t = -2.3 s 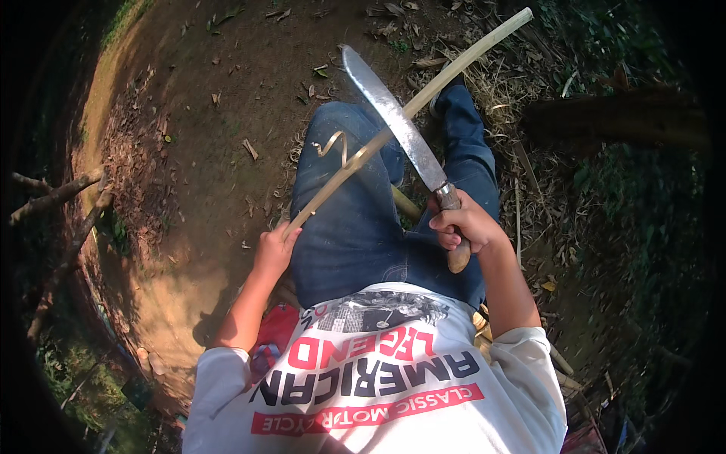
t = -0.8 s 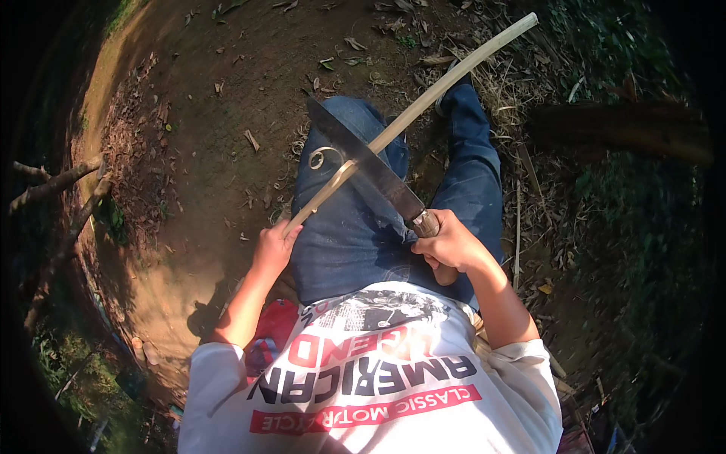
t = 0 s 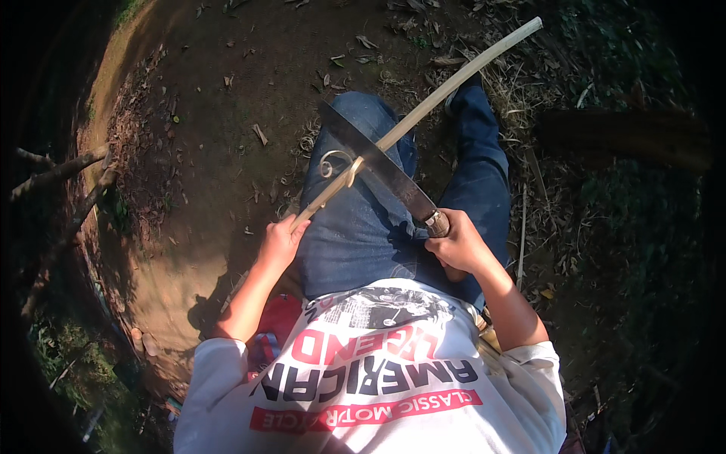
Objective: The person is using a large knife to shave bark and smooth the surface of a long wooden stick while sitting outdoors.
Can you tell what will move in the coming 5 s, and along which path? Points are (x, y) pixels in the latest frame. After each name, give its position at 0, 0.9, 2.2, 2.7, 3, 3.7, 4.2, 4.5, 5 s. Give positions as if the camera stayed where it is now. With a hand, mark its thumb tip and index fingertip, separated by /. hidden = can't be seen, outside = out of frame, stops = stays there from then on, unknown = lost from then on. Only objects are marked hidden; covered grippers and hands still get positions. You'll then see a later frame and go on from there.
large knife with wooden handle: (394, 180) (473, 102) (537, 87) (508, 90) (513, 95) (544, 92) (511, 96) (514, 86) (468, 116)
long pale wooden stick: (388, 141) (393, 126) (409, 135) (399, 138) (398, 143) (400, 140) (394, 139) (396, 137) (392, 132)
left hand: (309, 220)/(301, 223) (310, 214)/(296, 234) (315, 208)/(291, 215) (314, 210)/(291, 218) (315, 212)/(294, 217) (319, 206)/(295, 214) (320, 211)/(297, 217) stops
right hand: (429, 244)/(422, 226) (458, 156)/(467, 160) (522, 143)/(521, 126) (524, 153)/(521, 139) (528, 157)/(526, 144) (523, 153)/(528, 148) (515, 161)/(522, 158) (516, 155)/(522, 151) (483, 178)/(482, 166)

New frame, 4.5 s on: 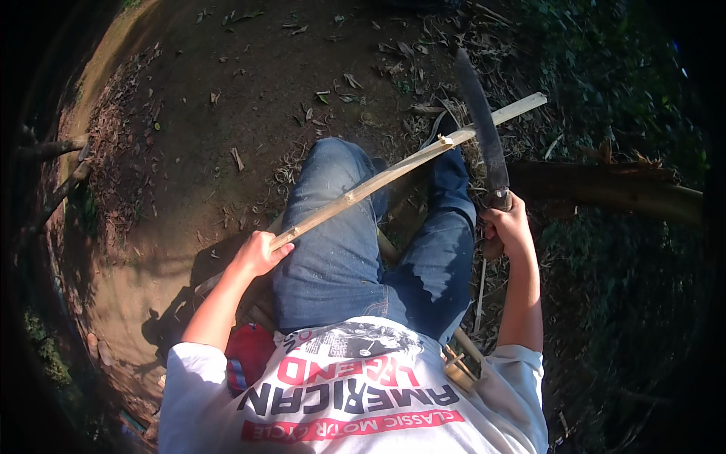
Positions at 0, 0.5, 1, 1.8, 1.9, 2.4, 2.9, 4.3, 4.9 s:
large knife with wooden handle: (490, 148) (445, 173) (477, 154) (422, 180) (427, 178) (437, 169) (455, 169) (425, 187) (430, 189)
long pale wooden stick: (374, 184) (371, 178) (389, 163) (379, 164) (381, 160) (383, 161) (390, 168) (380, 173) (382, 173)
right hand: (484, 210)/(490, 207) (452, 229)/(452, 218) (457, 207)/(460, 197) (432, 236)/(431, 222) (437, 232)/(439, 219) (438, 227)/(442, 220) (456, 223)/(458, 213) (439, 246)/(436, 233) (431, 258)/(436, 245)

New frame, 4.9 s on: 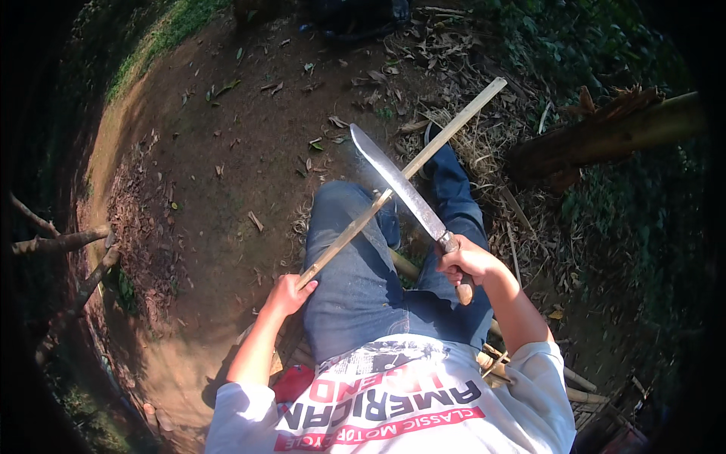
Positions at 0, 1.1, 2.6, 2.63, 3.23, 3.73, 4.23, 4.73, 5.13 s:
large knife with wooden handle: (419, 207) (413, 210) (397, 225) (405, 217) (402, 220) (367, 257) (435, 202) (441, 194) (355, 236)
long pale wooden stick: (379, 204) (375, 211) (371, 219) (370, 216) (367, 219) (364, 216) (369, 212) (374, 238) (361, 231)
left hand: (318, 285)/(302, 291) (318, 284)/(301, 290) (321, 288)/(302, 293) (322, 287)/(303, 293) (321, 285)/(302, 293) (321, 283)/(303, 294) (318, 284)/(305, 288) (315, 301)/(307, 305) (310, 304)/(302, 321)
right hand: (438, 269)/(439, 257) (437, 261)/(434, 249) (431, 266)/(426, 248) (431, 263)/(428, 246) (427, 269)/(424, 256) (415, 281)/(409, 268) (446, 261)/(448, 253) (435, 247)/(447, 245) (378, 261)/(401, 252)

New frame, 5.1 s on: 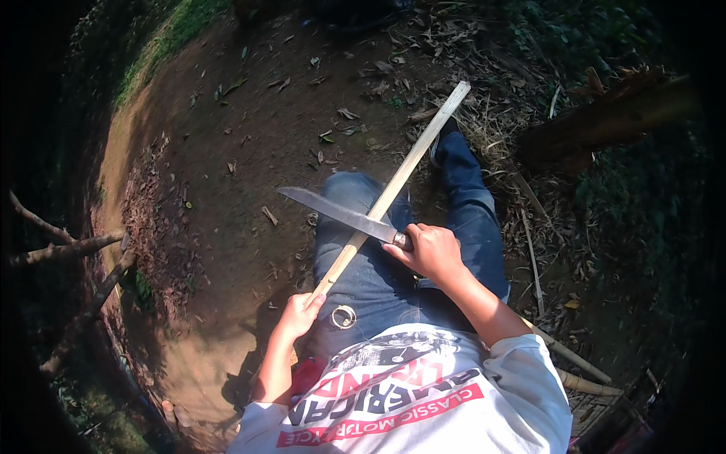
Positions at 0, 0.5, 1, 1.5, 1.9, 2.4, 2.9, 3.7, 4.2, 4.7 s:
large knife with wooden handle: (365, 224) (376, 213) (386, 187) (465, 126) (451, 115) (501, 110) (412, 161) (443, 145) (427, 144) (433, 136)
long pale wooden stick: (372, 219) (372, 219) (377, 217) (384, 217) (379, 221) (388, 223) (380, 214) (382, 218) (380, 210) (385, 212)
left hand: (322, 294)/(315, 311) (326, 295)/(317, 308) (327, 290)/(318, 300) (324, 285)/(316, 291) stops
right hand: (389, 248)/(412, 238) (403, 224)/(438, 218) (409, 204)/(439, 210) (472, 148)/(492, 172) (462, 146)/(490, 166) (502, 129)/(524, 151) (436, 181)/(468, 184) (467, 161)/(494, 170) (460, 160)/(488, 168) (462, 155)/(491, 165)

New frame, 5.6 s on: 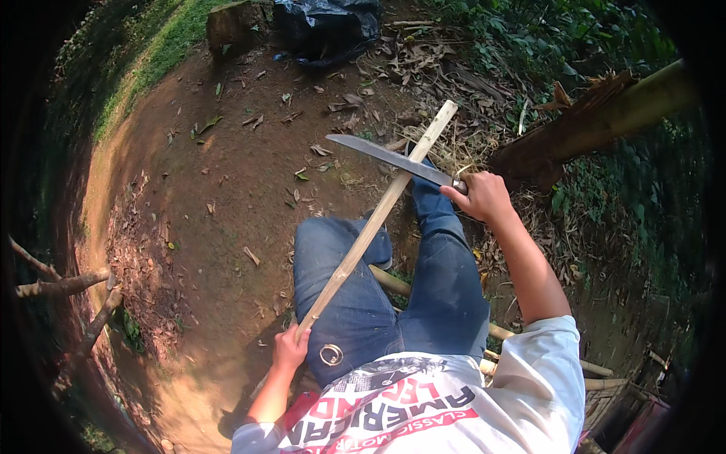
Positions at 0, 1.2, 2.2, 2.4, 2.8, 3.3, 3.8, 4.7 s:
large knife with wooden handle: (415, 168) (464, 140) (416, 189) (356, 247) (365, 252) (445, 173) (374, 216) (417, 186)
long pale wooden stick: (361, 244) (367, 248) (357, 257) (359, 258) (354, 264) (361, 255) (356, 260) (354, 263)
right hand: (447, 186)/(475, 191) (484, 164)/(505, 178) (436, 243)/(445, 259) (384, 269)/(414, 266) (394, 265)/(426, 253) (459, 203)/(482, 211) (395, 236)/(427, 237) (436, 210)/(467, 215)

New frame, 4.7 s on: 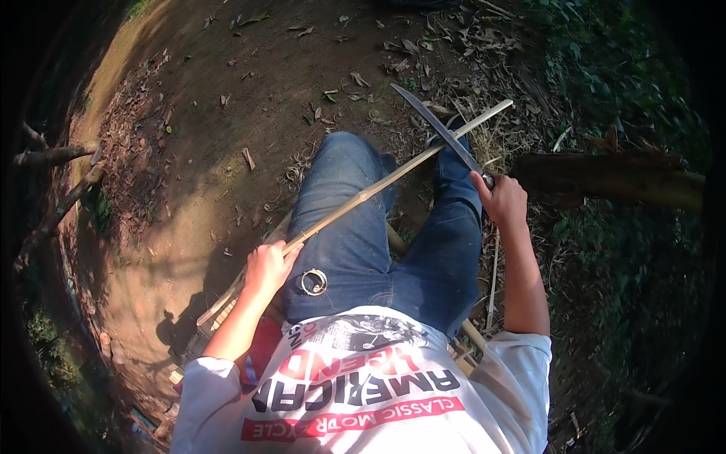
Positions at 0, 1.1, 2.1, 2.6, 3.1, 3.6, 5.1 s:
large knife with wooden handle: (456, 145) (523, 130) (468, 149) (493, 148) (498, 140) (443, 165) (465, 165)
right hand: (468, 175)/(491, 194) (519, 155)/(533, 177) (467, 191)/(472, 193) (483, 193)/(493, 191) (481, 198)/(487, 191) (455, 214)/(460, 207) (464, 215)/(470, 210)

